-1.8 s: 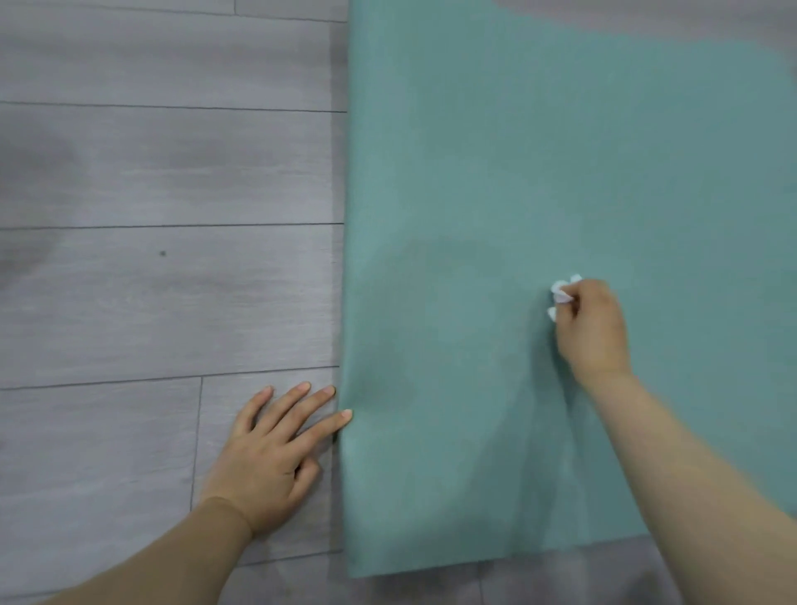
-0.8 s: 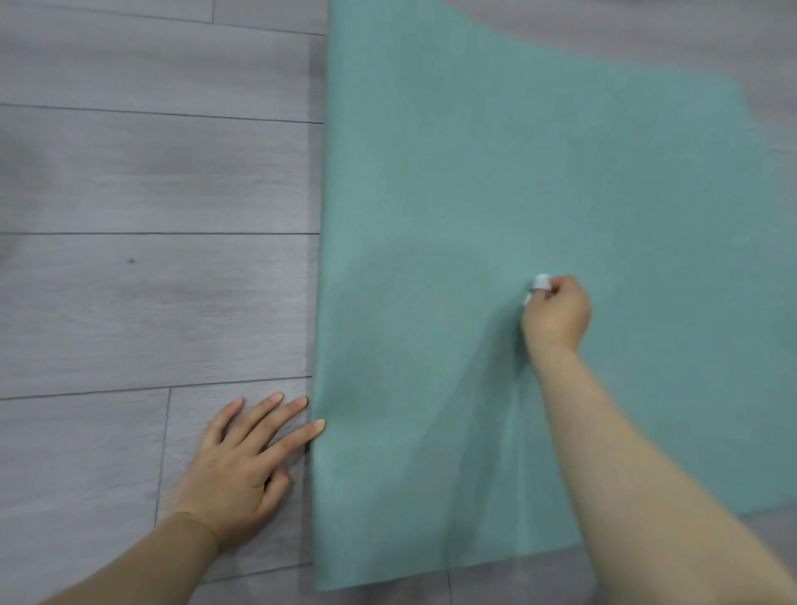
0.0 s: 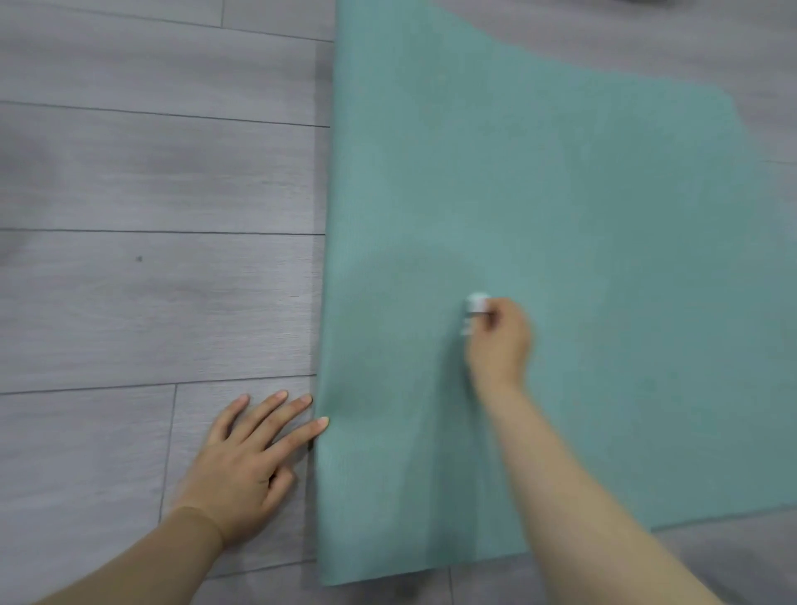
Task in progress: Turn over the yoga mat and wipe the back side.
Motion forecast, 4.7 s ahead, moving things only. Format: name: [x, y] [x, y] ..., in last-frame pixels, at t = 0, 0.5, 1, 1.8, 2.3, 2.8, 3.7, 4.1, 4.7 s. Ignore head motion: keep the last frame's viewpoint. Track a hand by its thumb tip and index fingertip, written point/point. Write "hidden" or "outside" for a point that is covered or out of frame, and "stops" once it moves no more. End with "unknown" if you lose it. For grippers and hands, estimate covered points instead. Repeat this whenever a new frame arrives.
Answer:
crumpled white wipe: [476, 309] [617, 363] [320, 364] [403, 373] [398, 373] [645, 445] [313, 395] [458, 410] [296, 461]
right hand: [481, 305]/[476, 319] [617, 364]/[613, 375] [337, 371]/[327, 374] [411, 373]/[403, 386] [411, 393]/[402, 390] [638, 450]/[638, 450] [333, 410]/[328, 393] [469, 425]/[470, 423] [292, 474]/[298, 472]

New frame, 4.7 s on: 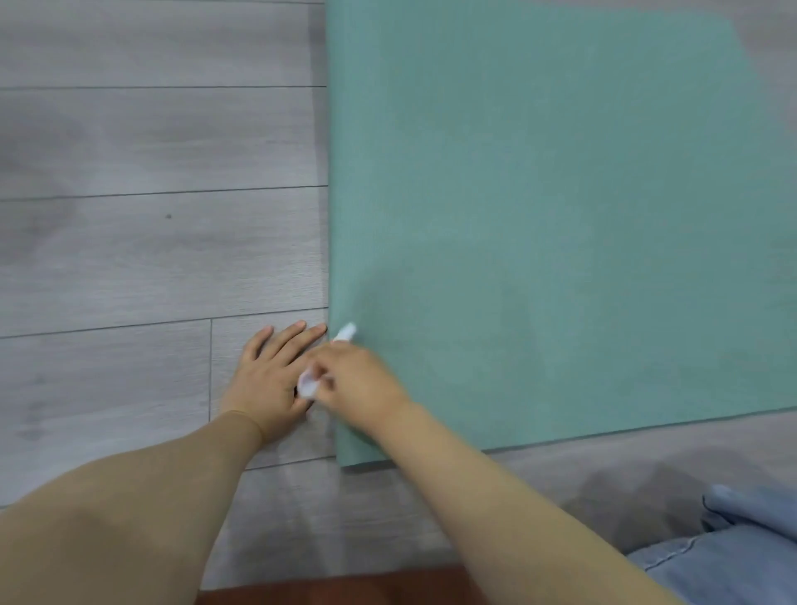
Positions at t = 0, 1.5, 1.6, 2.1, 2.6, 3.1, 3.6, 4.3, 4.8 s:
crumpled white wipe: [316, 371] [362, 405] [335, 417] [465, 398] [546, 408] [357, 441] [475, 396] [314, 208] [342, 330]
right hand: [314, 380]/[319, 381] [367, 425]/[371, 413] [350, 445]/[347, 424] [471, 407]/[476, 408] [558, 422]/[560, 415] [367, 447]/[364, 441] [487, 415]/[475, 399] [324, 213]/[326, 204] [373, 320]/[379, 321]

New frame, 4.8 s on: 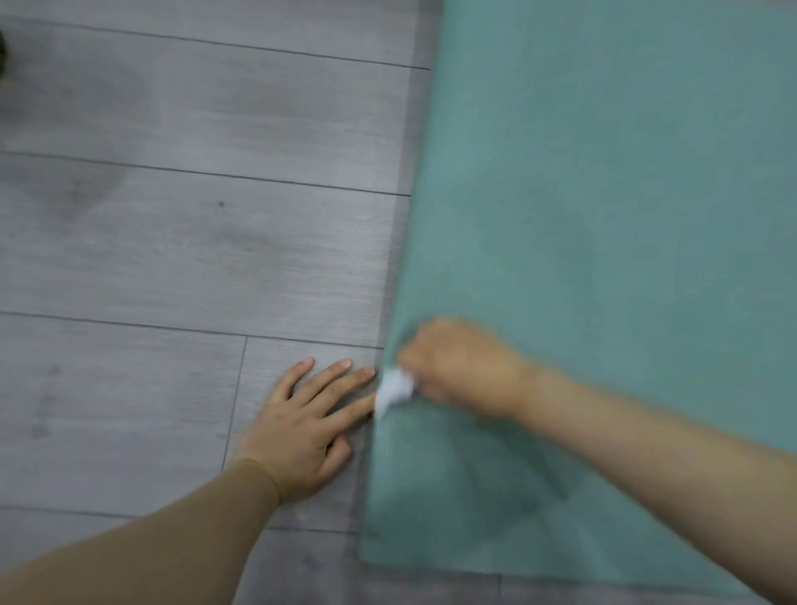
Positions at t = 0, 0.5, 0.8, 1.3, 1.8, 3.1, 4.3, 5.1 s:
crumpled white wipe: [395, 388] [422, 543] [442, 214] [480, 569] [464, 510] [554, 317] [618, 248] [591, 401]
right hand: [434, 385]/[441, 385] [450, 545]/[428, 511] [470, 205]/[473, 196] [471, 535]/[486, 528] [494, 488]/[500, 488] [575, 343]/[568, 332] [651, 270]/[651, 272] [628, 429]/[619, 428]

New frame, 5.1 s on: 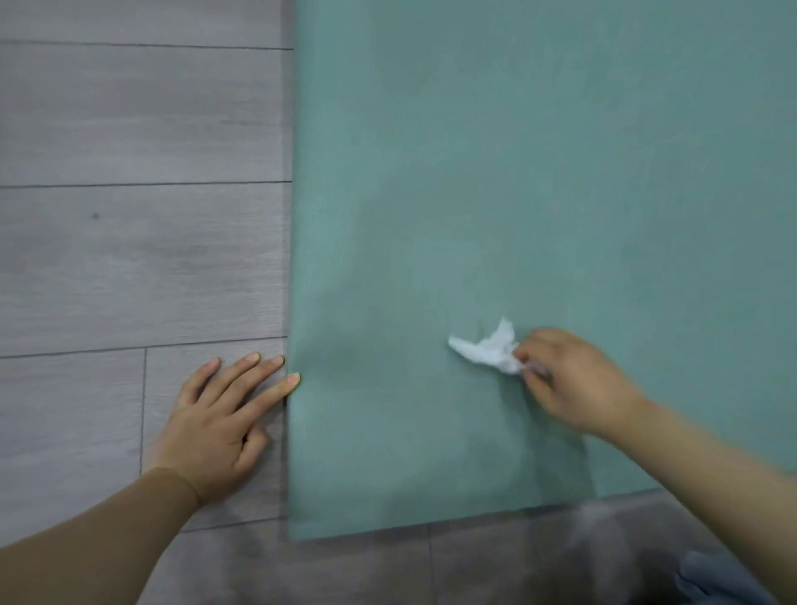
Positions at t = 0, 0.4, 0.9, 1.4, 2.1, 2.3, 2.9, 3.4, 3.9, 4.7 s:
green yoga mat: [560, 193] [560, 193] [560, 193] [560, 193] [560, 193] [560, 193] [598, 211] [603, 228] [538, 245] [430, 239]
crumpled white wipe: [494, 351] [508, 285] [538, 501] [566, 185] [533, 438] [530, 439] [573, 473] [623, 539] [637, 603] [554, 552]
left hand: [255, 424]/[290, 372] [256, 424]/[289, 373] [255, 421]/[287, 371] [258, 421]/[288, 371] [260, 423]/[286, 372] [259, 425]/[286, 374] [367, 506]/[326, 459] [373, 516]/[361, 428] [195, 532]/[181, 451] [162, 484]/[145, 432]
right hand: [527, 370]/[520, 371] [528, 268]/[526, 271] [575, 490]/[573, 499] [597, 217]/[597, 213] [568, 477]/[552, 441] [570, 475]/[555, 444] [589, 548]/[575, 476] outside/[633, 548] outside outside/[570, 561]

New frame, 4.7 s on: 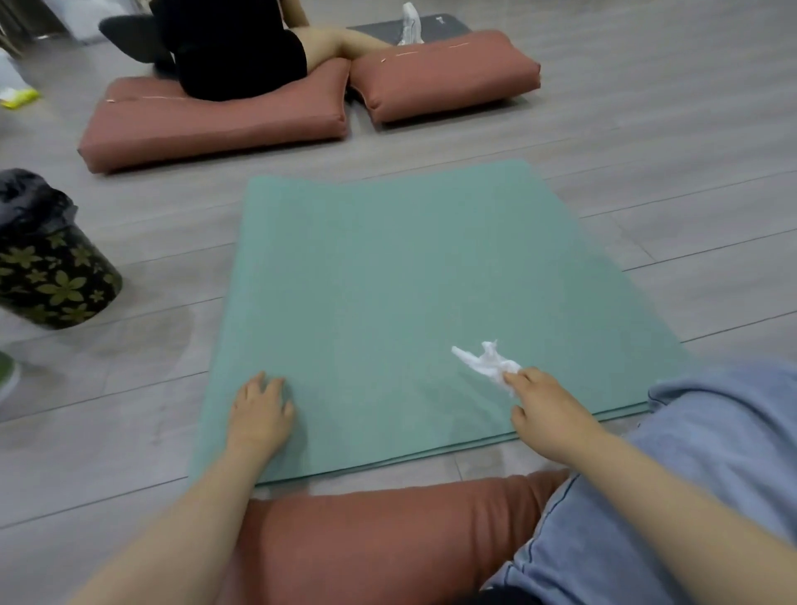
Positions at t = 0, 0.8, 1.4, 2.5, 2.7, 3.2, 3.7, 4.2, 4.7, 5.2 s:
green yoga mat: [417, 293] [397, 272] stops
crumpled white wipe: [489, 363] [476, 387] [469, 300] [506, 280] [530, 283] [505, 279] [384, 319] [416, 307] [562, 309] [515, 314]
left hand: [286, 406]/[276, 383] [360, 347]/[347, 325] [353, 347]/[346, 328] stops
right hand: [519, 404]/[504, 373] [489, 381]/[509, 395] [482, 294]/[485, 283] [513, 285]/[507, 281] [533, 288]/[534, 286] [509, 283]/[507, 280] [402, 326]/[389, 321] [430, 323]/[421, 311] [565, 316]/[553, 310] [526, 320]/[518, 317]

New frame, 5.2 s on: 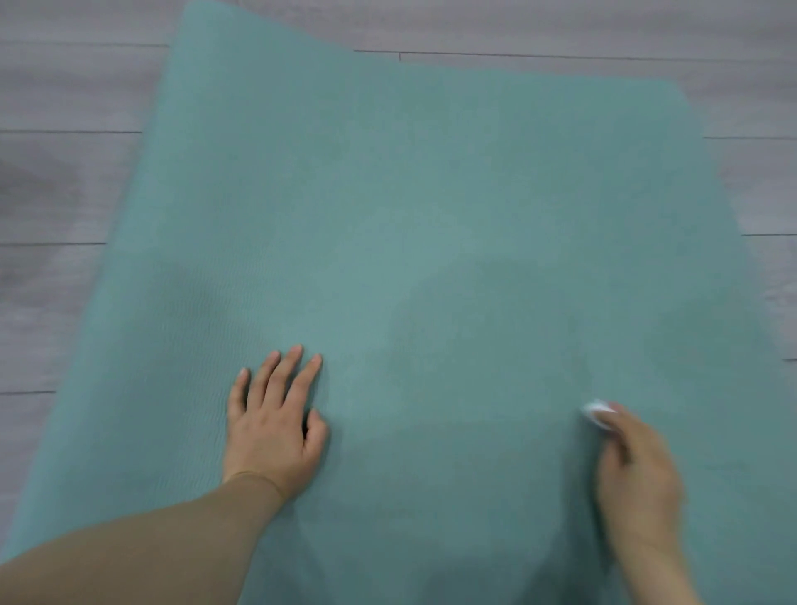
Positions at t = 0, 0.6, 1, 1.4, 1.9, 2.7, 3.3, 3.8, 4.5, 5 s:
crumpled white wipe: [599, 413] [513, 409] [386, 466] [661, 472] [531, 484] [655, 507] [618, 548] [522, 539] [350, 590] [434, 545]
right hand: [620, 441]/[600, 416] [528, 429]/[515, 412] [392, 469]/[386, 452] [677, 476]/[676, 478] [533, 493]/[546, 494] [673, 513]/[684, 519] [642, 544]/[662, 543] [521, 547]/[518, 538] outside outside/[424, 593]

